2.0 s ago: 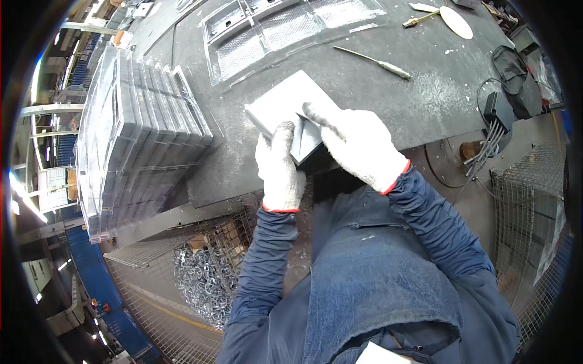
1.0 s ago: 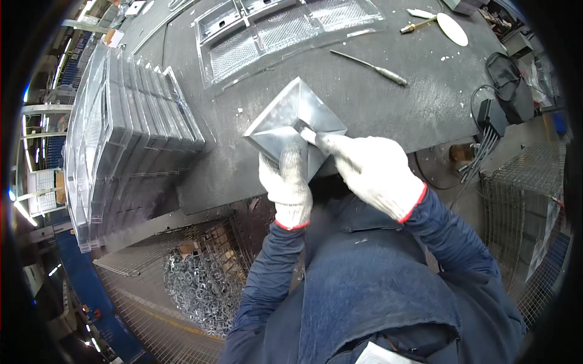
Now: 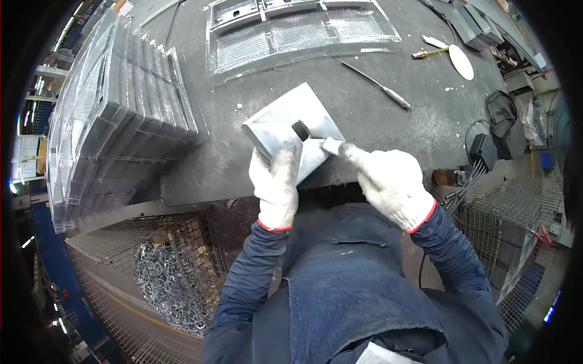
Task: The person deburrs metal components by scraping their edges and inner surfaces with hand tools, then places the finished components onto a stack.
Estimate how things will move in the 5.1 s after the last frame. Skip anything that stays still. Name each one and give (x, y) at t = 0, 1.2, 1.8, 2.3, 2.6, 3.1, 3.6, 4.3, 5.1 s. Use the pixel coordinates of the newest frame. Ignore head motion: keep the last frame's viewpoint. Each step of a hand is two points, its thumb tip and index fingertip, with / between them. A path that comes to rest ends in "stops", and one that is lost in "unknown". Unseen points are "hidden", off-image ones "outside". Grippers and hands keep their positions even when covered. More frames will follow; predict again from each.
square metal component with center hole: (295, 131) (64, 154) (65, 101) hidden hidden hidden hidden hidden hidden
square metal component with center hole: (234, 12) (234, 12) (234, 12) (234, 12) (234, 12) (243, 8) (243, 85) (250, 120) (264, 145)
white-wrapped scraper: (334, 147) (361, 142) (349, 147) (354, 123) (340, 90) (351, 103) stops
thin metal file with handle: (378, 85) (378, 85) (378, 85) (378, 85) (378, 85) (378, 85) (387, 86) (335, 168) (304, 163)
left hand: (284, 145)/(274, 131) (107, 194)/(101, 159) (59, 115)/(59, 98) (60, 64)/(68, 47) outside outside/(233, 4) (207, 71)/(201, 66) (260, 158)/(231, 136) (283, 174)/(258, 156)
right hand: (360, 167)/(343, 145) (372, 154)/(364, 132) (362, 163)/(353, 142) (369, 143)/(362, 119) (353, 120)/(347, 87) (373, 117)/(374, 88) (404, 105)/(405, 95) (352, 186)/(344, 167) (326, 183)/(316, 166)

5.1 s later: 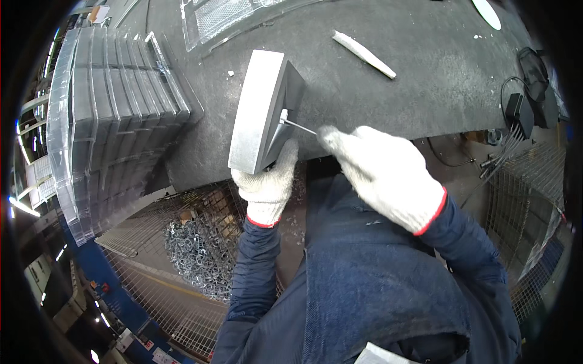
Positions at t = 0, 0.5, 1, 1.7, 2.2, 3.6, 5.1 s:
square metal component with center hole: (268, 112) (270, 109) (268, 105) (246, 96) (288, 100) (288, 104) (253, 94)
white-wrapped scraper: (364, 55) (364, 55) (364, 55) (364, 55) (364, 55) (364, 55) (314, 64)
thin metal file with handle: (312, 132) (297, 113) (300, 118) (290, 117) (308, 130) (301, 126) (404, 41)
left hand: (293, 142)/(261, 126) (292, 140)/(259, 126) (285, 146)/(259, 120) (218, 95)/(179, 64) (298, 64)/(285, 35) (302, 61)/(286, 34) (234, 52)/(228, 41)
right hand: (342, 153)/(328, 134) (335, 143)/(321, 119) (331, 139)/(316, 120) (326, 149)/(310, 121) (344, 162)/(323, 131) (322, 145)/(324, 136) (348, 83)/(340, 65)

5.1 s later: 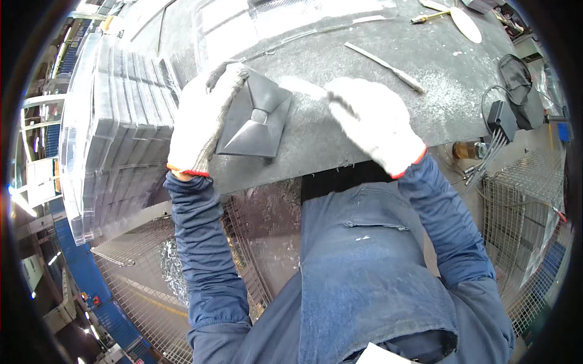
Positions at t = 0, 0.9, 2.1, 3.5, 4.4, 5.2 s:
square metal component with center hole: (255, 115) (261, 110) (252, 113) (262, 130) (258, 136) (253, 128)
white-wrapped scraper: (308, 89) (269, 115) (285, 127) (269, 154) (262, 162) (285, 151)
left hand: (241, 76)/(236, 66) (263, 76)/(256, 65) (238, 77)/(236, 66) (247, 127)/(226, 90) (236, 144)/(218, 100) (226, 137)/(200, 105)
right hand: (337, 105)/(330, 90) (286, 133)/(274, 117) (313, 151)/(299, 130) (279, 173)/(271, 155) (281, 174)/(274, 162) (311, 164)/(301, 151)

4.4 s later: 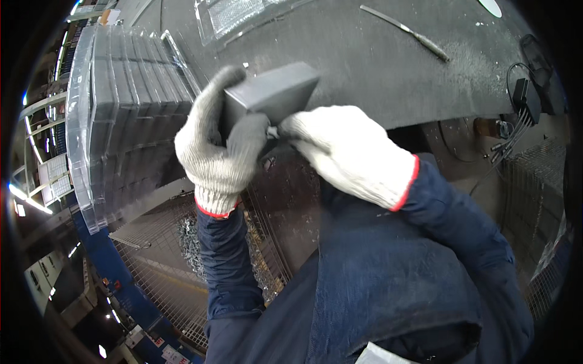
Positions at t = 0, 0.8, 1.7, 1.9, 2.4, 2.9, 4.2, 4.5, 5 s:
square metal component with center hole: (270, 106) (264, 98) (285, 94) (285, 72) (278, 89) (300, 90) (299, 95) (292, 96) (294, 78)
white-wrapped scraper: (276, 133) (300, 120) (357, 92) (370, 50) (328, 98) (321, 100) (344, 112) (339, 108) (310, 96)
left hand: (246, 115)/(223, 70) (235, 108)/(204, 78) (287, 84)/(264, 57) (285, 70)/(264, 51) (286, 116)/(245, 98) (313, 124)/(280, 112) (313, 129)/(280, 116) (310, 132)/(276, 117) (299, 87)/(264, 56)
right hand: (298, 145)/(289, 133) (330, 133)/(318, 119) (373, 91)/(370, 72) (374, 66)/(371, 46) (345, 111)/(338, 82) (332, 114)/(326, 99) (362, 119)/(360, 109) (359, 114)/(355, 102) (315, 102)/(326, 93)

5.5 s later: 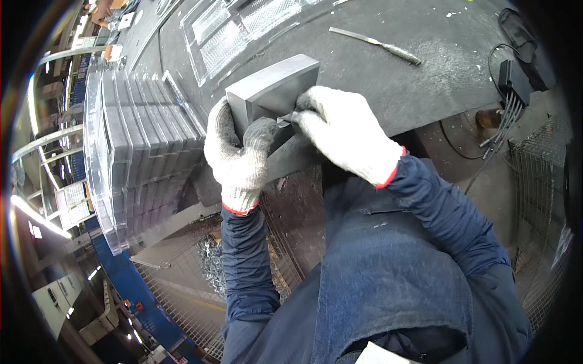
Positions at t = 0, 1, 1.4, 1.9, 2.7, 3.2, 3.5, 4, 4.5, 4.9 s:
square metal component with center hole: (272, 102) (269, 108) (274, 109) (274, 106) (293, 126) (292, 122) (294, 121) (293, 116) (284, 124) (274, 102)
white-wrapped scraper: (288, 118) (284, 127) (294, 134) (291, 123) (325, 137) (294, 124) (311, 121) (312, 144) (319, 105) (306, 100)
left hand: (269, 121)/(241, 92) (260, 134)/(224, 112) (271, 135)/(233, 112) (262, 130)/(231, 108) (259, 105)/(267, 102) (263, 102)/(271, 99) (265, 103)/(273, 99) (264, 102)/(272, 100) (202, 148)/(261, 121) (261, 119)/(258, 105)
right hand: (305, 115)/(307, 111) (291, 135)/(293, 124) (307, 142)/(306, 138) (308, 116)/(302, 110) (346, 150)/(329, 136) (326, 131)/(300, 122) (348, 130)/(316, 118) (334, 158)/(321, 143) (342, 115)/(332, 98) (329, 110)/(317, 92)

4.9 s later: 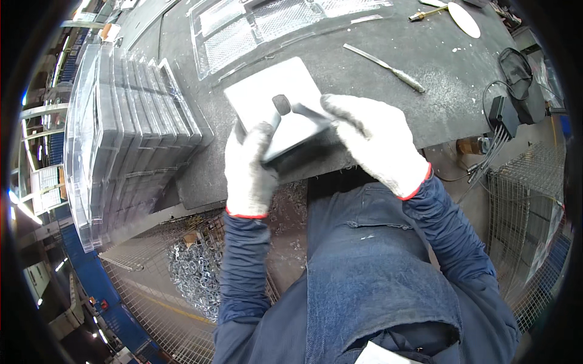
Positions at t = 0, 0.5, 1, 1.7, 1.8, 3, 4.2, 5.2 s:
square metal component with center hole: (280, 107) (280, 116) (282, 115) (285, 115) (283, 114) (262, 113) (70, 180) hidden
white-wrapped scraper: (314, 110) (292, 125) (307, 135) (299, 125) (308, 139) (359, 124) (348, 120) (339, 100)
left hand: (265, 123)/(259, 107) (279, 140)/(259, 124) (273, 138)/(262, 122) (273, 139)/(260, 127) (272, 135)/(264, 128) (253, 156)/(245, 138) (80, 209)/(66, 195) outside/(219, 2)
right hand: (335, 124)/(326, 104) (314, 155)/(302, 132) (322, 153)/(312, 135) (321, 155)/(306, 132) (332, 163)/(316, 142) (374, 147)/(362, 121) (359, 131)/(348, 114) (360, 119)/(351, 93)

